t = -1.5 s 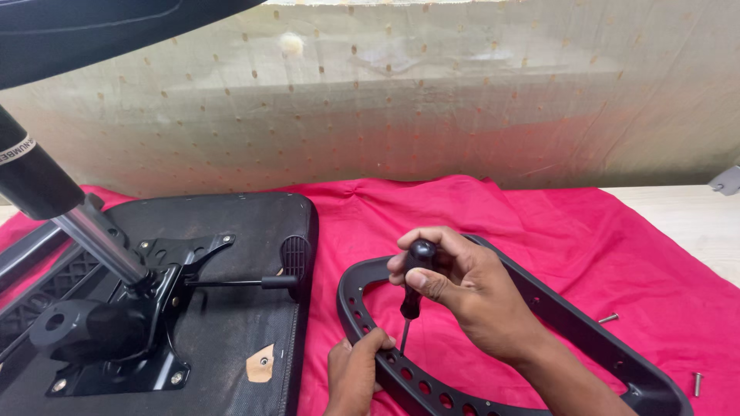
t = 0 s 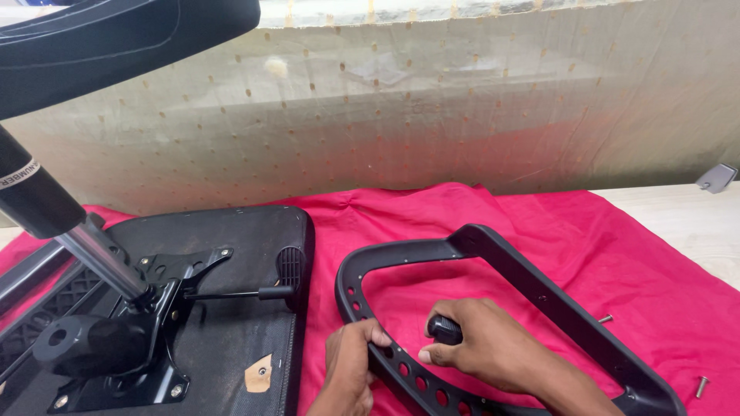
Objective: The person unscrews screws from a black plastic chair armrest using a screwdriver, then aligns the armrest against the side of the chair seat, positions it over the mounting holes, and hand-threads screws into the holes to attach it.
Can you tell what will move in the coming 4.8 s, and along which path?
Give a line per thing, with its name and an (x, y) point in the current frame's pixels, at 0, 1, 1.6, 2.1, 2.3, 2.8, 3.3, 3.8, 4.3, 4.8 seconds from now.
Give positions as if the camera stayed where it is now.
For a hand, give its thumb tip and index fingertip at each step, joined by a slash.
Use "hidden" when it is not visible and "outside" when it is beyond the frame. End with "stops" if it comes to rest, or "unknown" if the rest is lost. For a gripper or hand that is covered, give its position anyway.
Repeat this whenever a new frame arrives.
black plastic chair armrest: (405, 370) (379, 329) (368, 309) (365, 314) (365, 317) (364, 315) (365, 315) (364, 312) (365, 312) (365, 318)
black-handled screwdriver: (445, 332) (449, 358) (431, 343) (454, 301) (440, 295) (440, 299) (438, 300) (423, 298) (416, 298) (422, 299)
left hand: (381, 335)/(377, 333) (362, 271)/(357, 276) (394, 348)/(388, 340) (392, 356)/(387, 350) (391, 357)/(393, 354) (390, 356)/(394, 351) (391, 356)/(390, 348) (391, 355)/(389, 346) (392, 356)/(388, 345) (392, 362)/(389, 350)
right hand: (421, 357)/(437, 334) (425, 386)/(444, 383) (403, 362)/(420, 366) (429, 303)/(430, 283) (436, 283)/(448, 262) (439, 282)/(455, 249) (437, 286)/(452, 244) (421, 283)/(418, 235) (405, 280)/(403, 236) (421, 279)/(418, 237)

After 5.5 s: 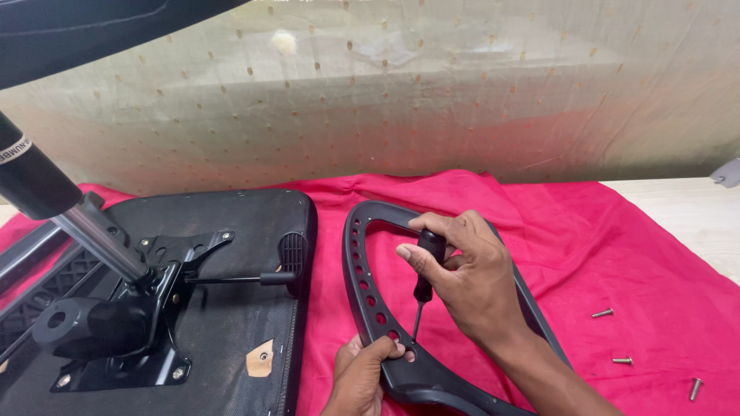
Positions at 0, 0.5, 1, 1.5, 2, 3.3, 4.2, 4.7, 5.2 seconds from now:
black-handled screwdriver: (424, 285) (431, 286) (434, 282) (433, 279) (426, 280) (425, 277) (439, 281) (441, 293) (442, 298)
right hand: (408, 252)/(416, 223) (415, 254)/(419, 222) (421, 248)/(427, 226) (420, 261)/(426, 227) (406, 256)/(413, 224) (429, 252)/(420, 210) (436, 252)/(439, 228) (432, 279)/(439, 242) (429, 280)/(446, 260)

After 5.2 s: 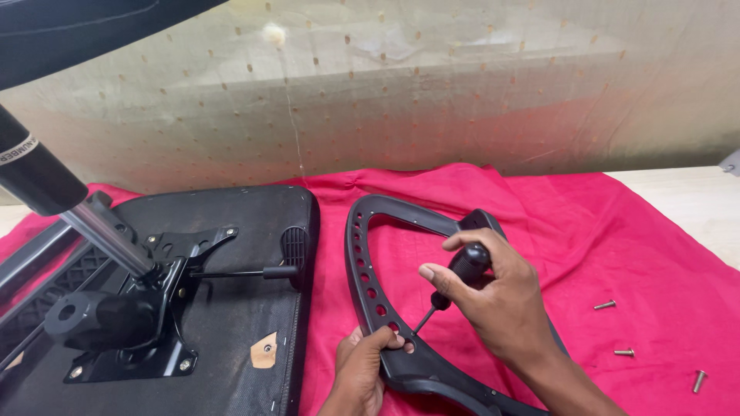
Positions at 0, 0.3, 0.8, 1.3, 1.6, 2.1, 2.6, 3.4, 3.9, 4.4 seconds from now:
black plastic chair armrest: (371, 294) (371, 294) (379, 258) (396, 244) (387, 242) (393, 256) stops
black-handled screwdriver: (446, 292) (480, 287) (453, 330) (441, 300) (435, 301) (461, 276) (472, 296) (454, 307) (442, 319) (445, 316)
left hand: (397, 337)/(392, 326) (396, 337)/(391, 326) (389, 308)/(392, 296) (395, 272)/(399, 276) (410, 308)/(409, 301) (414, 328)/(410, 331) (416, 337)/(415, 335) (417, 307)/(433, 316) (428, 330)/(434, 339) (419, 343)/(428, 346)
right hand: (434, 274)/(451, 254) (463, 247)/(466, 259) (422, 350)/(433, 351) (415, 304)/(417, 313) (407, 295)/(412, 303) (448, 233)/(450, 242) (458, 285)/(464, 252) (430, 311)/(445, 312) (428, 335)/(438, 330) (429, 328)/(435, 332)

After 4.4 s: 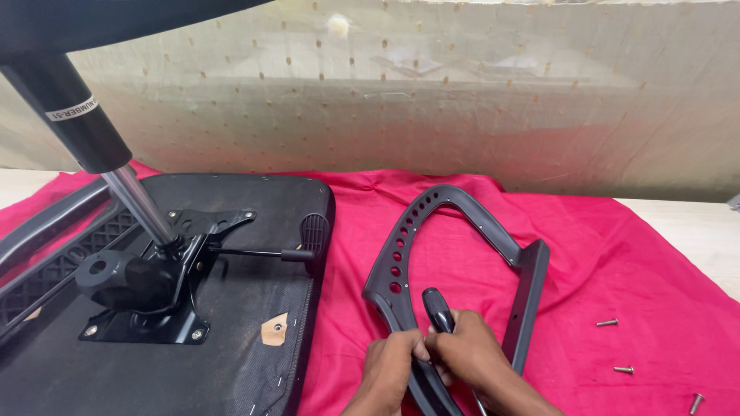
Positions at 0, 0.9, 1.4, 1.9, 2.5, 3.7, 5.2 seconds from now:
black-handled screwdriver: (445, 326) (474, 290) (450, 307) (450, 307) (445, 314) (443, 315) (439, 310)
right hand: (428, 335)/(433, 340) (471, 285)/(505, 248) (445, 306)/(483, 258) (444, 304)/(480, 255) (437, 312)/(474, 260) (440, 309)/(464, 260) (438, 289)/(455, 252)

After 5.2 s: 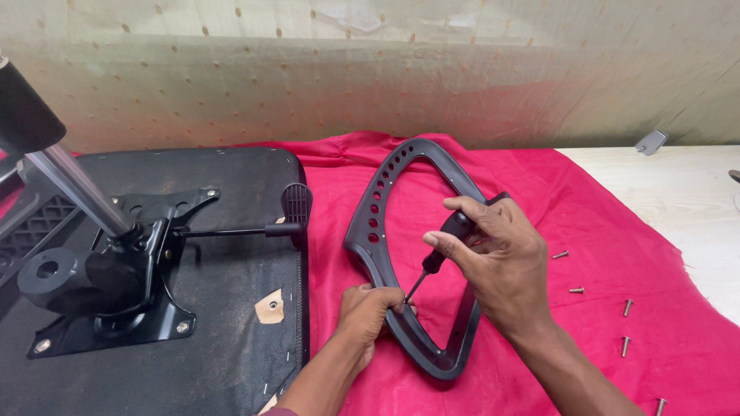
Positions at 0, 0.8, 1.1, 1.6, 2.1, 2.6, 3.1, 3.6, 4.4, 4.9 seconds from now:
black-handled screwdriver: (438, 255) (440, 253) (432, 249) (423, 250) (419, 253) (418, 245) (422, 240) (434, 249) (423, 249) (426, 250)
right hand: (436, 236)/(448, 199) (447, 237)/(443, 187) (425, 236)/(432, 192) (422, 233)/(425, 196) (420, 236)/(420, 193) (418, 225)/(418, 184) (421, 215)/(424, 180) (422, 218)/(429, 198) (426, 231)/(431, 180) (425, 226)/(435, 194)

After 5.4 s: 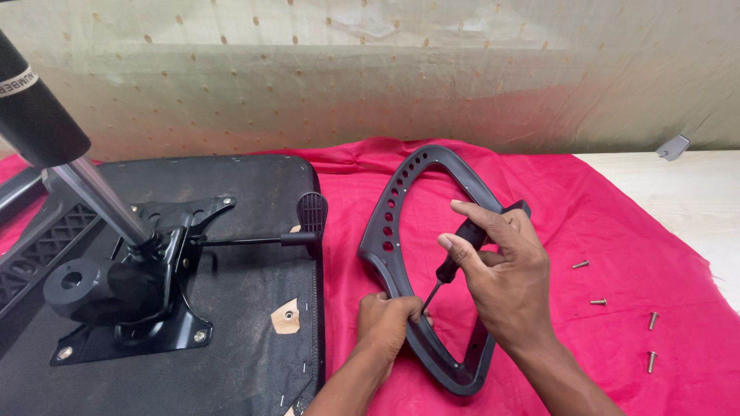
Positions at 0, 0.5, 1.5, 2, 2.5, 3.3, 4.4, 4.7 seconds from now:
black plastic chair armrest: (388, 217) (389, 216) (389, 217) (389, 215) (383, 214) (414, 216) (412, 213) (417, 199)
black-handled screwdriver: (451, 265) (448, 273) (444, 270) (449, 264) (469, 259) (493, 285) (477, 321) (468, 320)
left hand: (414, 313)/(417, 309) (414, 312)/(416, 307) (421, 317)/(416, 302) (420, 315)/(416, 302) (409, 312)/(411, 303) (410, 272)/(408, 290) (406, 301)/(400, 326) (406, 301)/(406, 328)
right hand: (444, 239)/(454, 201) (447, 255)/(449, 219) (444, 254)/(441, 212) (449, 250)/(456, 210) (468, 250)/(492, 198) (491, 271)/(532, 219) (468, 320)/(492, 257) (475, 327)/(479, 258)

